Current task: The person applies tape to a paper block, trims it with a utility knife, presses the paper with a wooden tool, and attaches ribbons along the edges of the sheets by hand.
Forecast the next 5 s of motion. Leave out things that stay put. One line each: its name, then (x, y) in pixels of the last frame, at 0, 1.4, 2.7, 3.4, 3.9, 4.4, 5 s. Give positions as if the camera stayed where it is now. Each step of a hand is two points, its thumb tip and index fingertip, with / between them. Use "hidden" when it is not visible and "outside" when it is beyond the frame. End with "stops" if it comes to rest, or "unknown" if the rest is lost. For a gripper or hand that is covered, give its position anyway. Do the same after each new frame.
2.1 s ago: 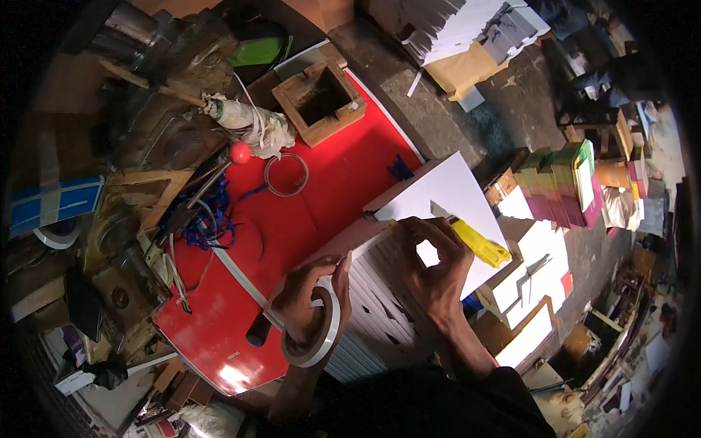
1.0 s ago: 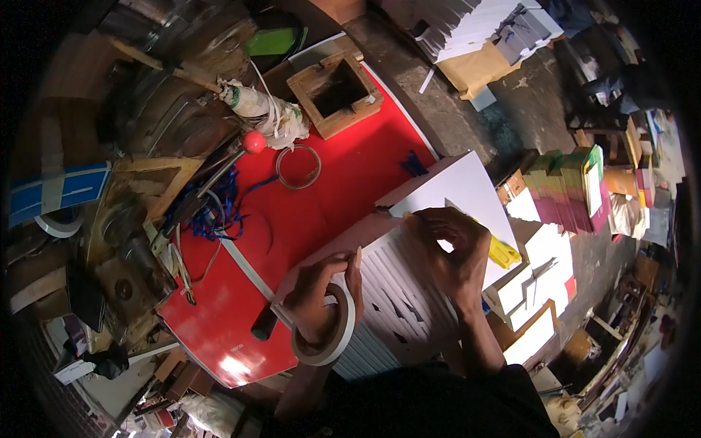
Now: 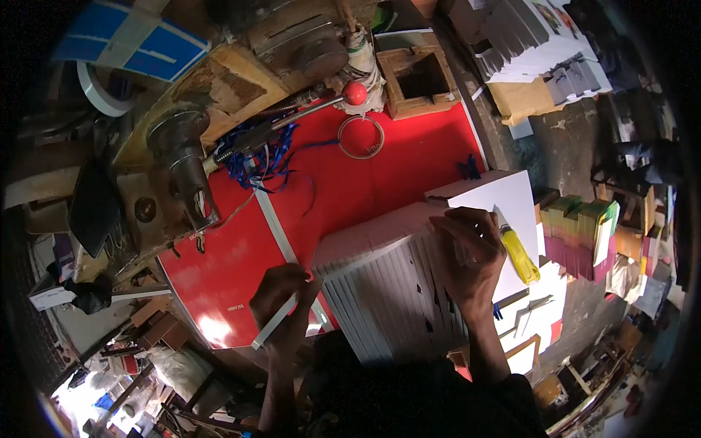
white tape roll: (277, 319) (277, 301) (272, 297) (252, 296) (207, 286) (209, 241) (217, 244)
yellow utility knife: (517, 252) (517, 252) (333, 302) (336, 233) (327, 172) (351, 193) (351, 193)
dark wooden cylinder tool: (282, 286) (282, 286) (282, 286) (282, 286) (282, 286) (278, 290) (557, 369)
left hand: (314, 284)/(305, 280) (309, 263)/(310, 271) (308, 272)/(311, 271) (281, 275)/(283, 275) (219, 254)/(210, 241) (242, 239)/(222, 251) (453, 348)/(480, 336)
right hand: (441, 234)/(439, 221) (332, 270)/(322, 263) (340, 338)/(313, 321) (269, 300)/(272, 296) (312, 199)/(312, 180) (284, 305)/(266, 287) (536, 392)/(588, 379)

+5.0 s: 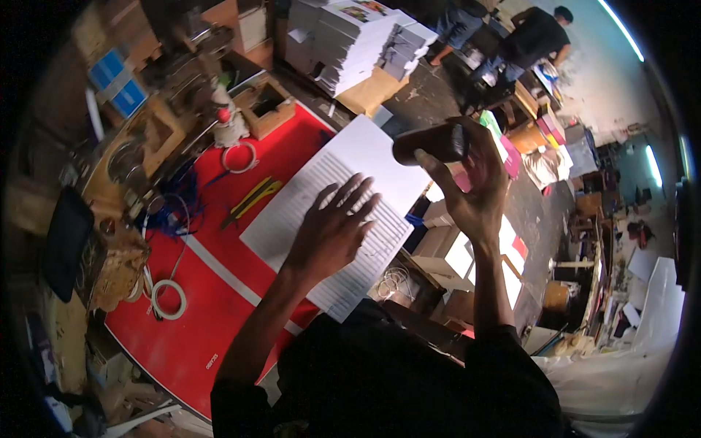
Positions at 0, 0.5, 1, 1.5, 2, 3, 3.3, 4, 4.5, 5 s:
dark wooden cylinder tool: (429, 145) (451, 214) (469, 217) (445, 236) (414, 255) (375, 308) (364, 332) (351, 333) (222, 251) (230, 226)
left hand: (371, 225)/(378, 198) (391, 221)/(395, 209) (390, 218)/(396, 207) (394, 217)/(396, 208) (389, 219)/(395, 207) (386, 220)/(390, 207) (385, 221)/(391, 209) (384, 228)/(386, 208) (386, 233)/(386, 209) (389, 231)/(387, 209)
right hand: (423, 159)/(450, 120) (448, 224)/(467, 192) (458, 228)/(493, 200) (433, 251)/(466, 220) (399, 281)/(427, 240) (370, 327)/(378, 292) (360, 343)/(361, 316) (348, 343)/(351, 313) (228, 276)/(204, 223) (235, 245)/(210, 208)

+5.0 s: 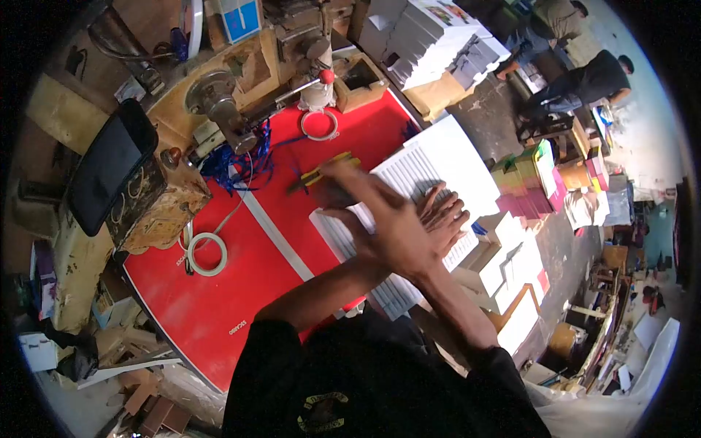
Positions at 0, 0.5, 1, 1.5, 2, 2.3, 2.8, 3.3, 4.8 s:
dark wooden cylinder tool: (337, 191) (400, 152) (451, 118) (442, 126) (498, 200) (432, 320) (418, 307) (479, 187) (366, 129)
left hand: (462, 234)/(464, 212) (457, 233)/(468, 210) (464, 228)/(455, 221) (462, 232)/(465, 215) (365, 199)/(352, 153) (341, 213)/(344, 189) (335, 208)/(340, 189) (306, 238)/(283, 222) (150, 240)/(102, 250)
right hand: (337, 211)/(328, 165) (388, 185)/(398, 129) (440, 130)/(467, 92) (432, 136)/(450, 105) (513, 205)/(524, 189) (443, 320)/(442, 306) (433, 306)/(428, 289) (465, 198)/(496, 174) (321, 174)/(310, 167)

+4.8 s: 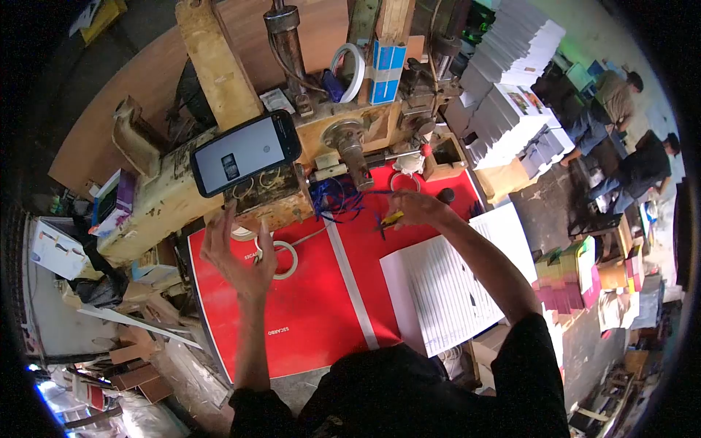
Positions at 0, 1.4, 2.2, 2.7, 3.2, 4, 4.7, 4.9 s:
yellow utility knife: (392, 219) (493, 319) (475, 311) (472, 314) (467, 348) (463, 351) (511, 335) hidden
left hand: (263, 224)/(225, 211) (279, 192)/(244, 171) (426, 332)/(406, 311) (426, 332)/(404, 313) (418, 339)/(403, 324) (411, 326)/(397, 313) (421, 329)/(404, 310) (413, 323)/(399, 306)
right hand: (399, 227)/(391, 219) (496, 314)/(490, 301) (454, 338)/(445, 336) (454, 334)/(442, 335) (441, 362)/(436, 344) (445, 354)/(428, 348) (502, 351)/(494, 342) (562, 327)/(568, 322)

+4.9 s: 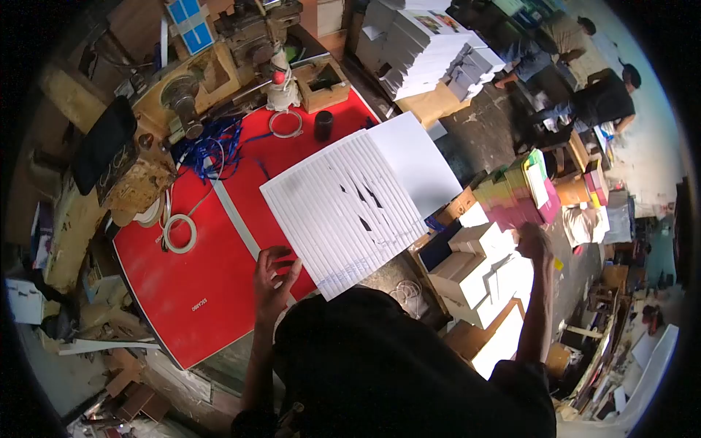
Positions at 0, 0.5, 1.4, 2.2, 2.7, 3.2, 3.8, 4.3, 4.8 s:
white tape roll: (179, 233) (179, 233) (179, 233) (215, 237) stops
thin white tape roll: (286, 124) (286, 124) (286, 124) (286, 124) (286, 124) (286, 124) (286, 124) (287, 125) (320, 198)
yellow utility knife: hidden hidden (482, 241) (348, 207) stops
left hand: (301, 264)/(284, 249) (190, 213)/(162, 208) (120, 164)/(85, 159) (233, 249)/(224, 241) (122, 157)/(84, 160) (157, 88)/(134, 72) (172, 42)/(164, 44) (285, 126)/(286, 121) (292, 231)/(299, 225)
right hand: (513, 245)/(520, 238) (472, 243)/(478, 246) (469, 237)/(472, 244) (313, 237)/(323, 198) (314, 234)/(327, 187) (317, 230)/(324, 184) (330, 230)/(342, 187) (377, 224)/(395, 191) (349, 235)/(371, 193)

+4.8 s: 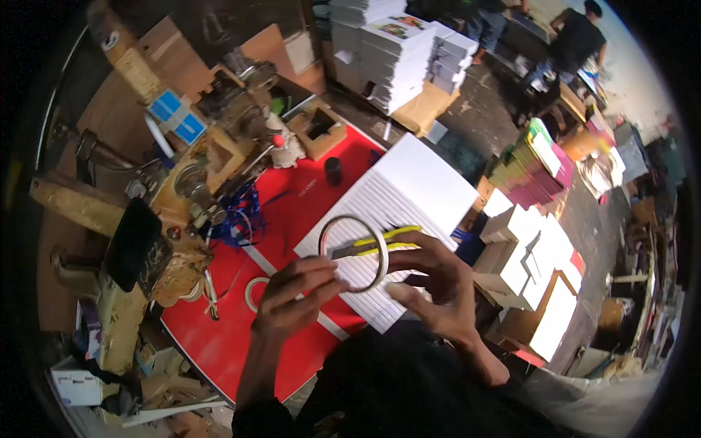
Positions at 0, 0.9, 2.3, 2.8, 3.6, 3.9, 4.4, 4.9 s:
thin white tape roll: (353, 253) (410, 338) (352, 352) (353, 354) stops
left hand: (336, 290)/(342, 286) (413, 386)/(418, 354) (374, 328)/(371, 331) (373, 327)/(371, 332) (372, 331)/(368, 329) stops
right hand: (387, 287)/(396, 243) (436, 320)/(424, 311) (462, 241)/(457, 235) (460, 243)/(454, 236) (458, 241)/(457, 233) (458, 241)/(457, 234) (456, 246)/(457, 239) (386, 305)/(379, 281)

